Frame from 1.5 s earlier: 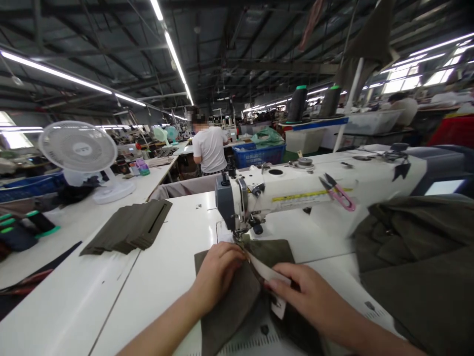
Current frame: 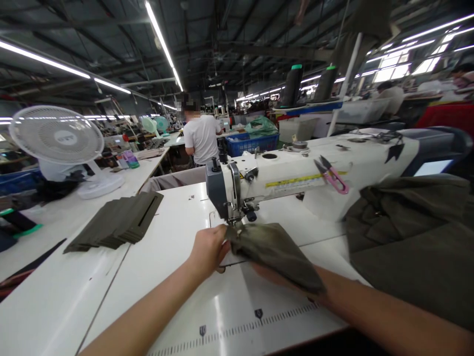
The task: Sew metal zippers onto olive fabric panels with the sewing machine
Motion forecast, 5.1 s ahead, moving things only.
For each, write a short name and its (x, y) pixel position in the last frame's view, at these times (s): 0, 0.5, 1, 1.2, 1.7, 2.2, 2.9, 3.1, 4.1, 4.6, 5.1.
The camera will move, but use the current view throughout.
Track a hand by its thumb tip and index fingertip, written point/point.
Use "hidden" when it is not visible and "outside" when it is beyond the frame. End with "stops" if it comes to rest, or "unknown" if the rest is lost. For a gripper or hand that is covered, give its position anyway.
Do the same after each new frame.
olive fabric panel with zipper and slotted facing: (273, 252) (273, 271) (275, 277) (274, 270) (271, 276) (272, 273) (269, 255) (268, 254) (263, 235) (256, 238) (256, 238)
left hand: (230, 240)/(233, 241) (234, 256)/(242, 250) (236, 255)/(242, 252) (234, 253)/(239, 255) (234, 249)/(242, 245) (235, 248)/(241, 244) (233, 265)/(243, 258) (233, 265)/(243, 259) (228, 241)/(236, 241) (227, 241)/(233, 243) (228, 241)/(235, 239)

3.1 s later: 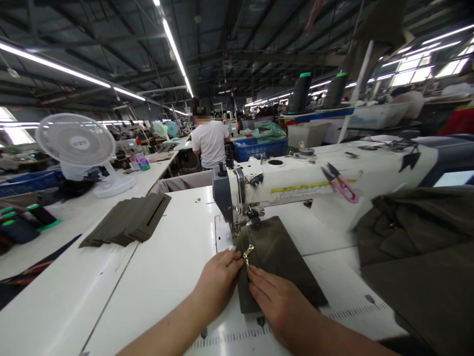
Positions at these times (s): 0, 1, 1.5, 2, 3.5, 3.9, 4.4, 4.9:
olive fabric panel with zipper and slotted facing: (273, 261) (267, 241) (261, 244) (261, 243) (260, 227) (264, 233) (262, 228) (262, 225)
left hand: (236, 270)/(247, 264) (232, 245)/(240, 246) (231, 245)/(238, 247) (232, 245)/(239, 243) (236, 249)/(238, 252) (234, 248)/(241, 251) (235, 246)/(240, 245) (237, 238)/(238, 242)
right hand: (260, 295)/(244, 285) (249, 262)/(239, 255) (246, 231)/(247, 234) (245, 231)/(247, 233) (248, 249)/(247, 256) (252, 256)/(242, 251) (251, 248)/(242, 243) (248, 236)/(241, 238)

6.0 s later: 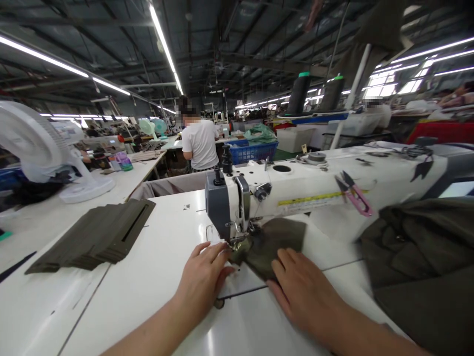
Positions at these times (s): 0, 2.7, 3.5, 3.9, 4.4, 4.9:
olive fabric panel with zipper and slotted facing: (270, 245) (288, 280) (279, 282) (281, 285) (278, 280) (278, 277)
left hand: (232, 266)/(236, 258) (231, 271)/(233, 260) (234, 262)/(236, 265) (233, 263)/(236, 263) (232, 257)/(235, 261) (230, 253)/(234, 259)
right hand: (271, 278)/(271, 273) (271, 233)/(275, 231) (248, 262)/(238, 254) (247, 259)/(239, 256) (246, 254)/(240, 252) (246, 251)/(241, 255)

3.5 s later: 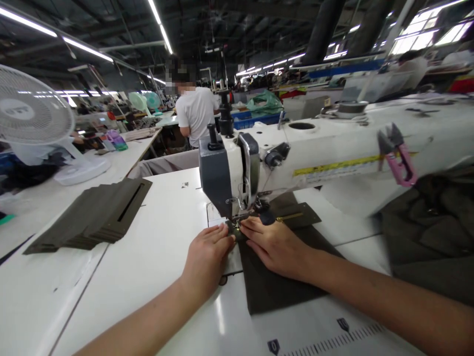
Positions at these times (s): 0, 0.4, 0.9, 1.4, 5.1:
left hand: (235, 240)/(238, 243) (234, 242)/(238, 241) (233, 235)/(236, 239) (231, 232)/(235, 237) outside
right hand: (251, 240)/(239, 232) (250, 236)/(241, 233) (248, 231)/(241, 230) (248, 229)/(243, 232) unknown

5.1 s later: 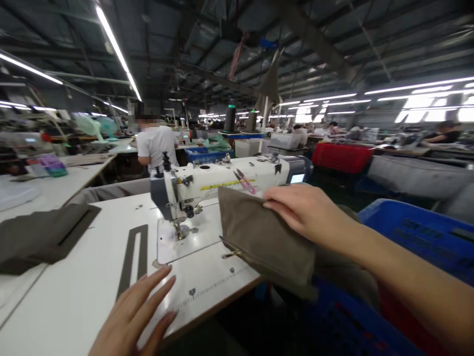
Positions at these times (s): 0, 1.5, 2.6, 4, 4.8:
olive fabric panel with zipper: (267, 240) (215, 273) (218, 263) (212, 270) (215, 269)
olive slotted facing strip: (134, 259) (134, 259) (134, 259) (146, 283) (145, 323)
left hand: (166, 319)/(173, 284) (183, 280)/(177, 251) (203, 311)/(189, 247) outside/(154, 278) (132, 299)/(154, 279)
right hand: (265, 206)/(262, 209) (221, 247)/(219, 244) (225, 232)/(222, 222) (195, 260)/(186, 247) (194, 260)/(184, 248)

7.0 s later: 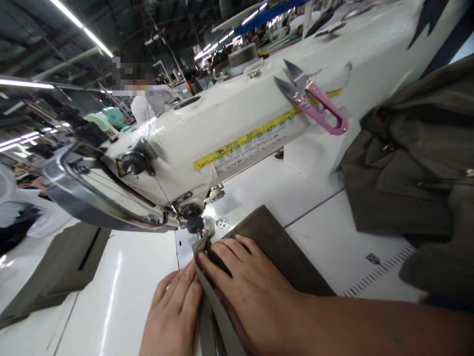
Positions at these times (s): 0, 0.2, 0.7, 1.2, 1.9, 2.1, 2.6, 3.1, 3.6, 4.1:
olive fabric panel with zipper: (267, 282) (265, 285) (259, 300) (257, 271) (251, 266) (251, 266) (252, 267) (252, 261) (245, 257) (246, 254)
olive slotted facing strip: (215, 311) (223, 319) (219, 329) (222, 296) (221, 292) (221, 292) (223, 292) (220, 287) (208, 281) (207, 271)
left hand: (193, 299)/(207, 281) (194, 299)/(209, 276) (198, 304)/(210, 281) (200, 266)/(208, 252) (200, 265)/(209, 252) (199, 264)/(209, 253) (202, 263)/(208, 252) (200, 256)/(209, 247) (198, 287)/(211, 270) (203, 288)/(215, 272)
right hand: (214, 296)/(201, 257) (223, 304)/(208, 268) (233, 300)/(198, 279) (226, 265)/(201, 246) (229, 265)/(203, 247) (228, 267)/(203, 248) (226, 266)/(203, 247) (217, 257)/(196, 240) (230, 347)/(220, 340) outside/(217, 342)

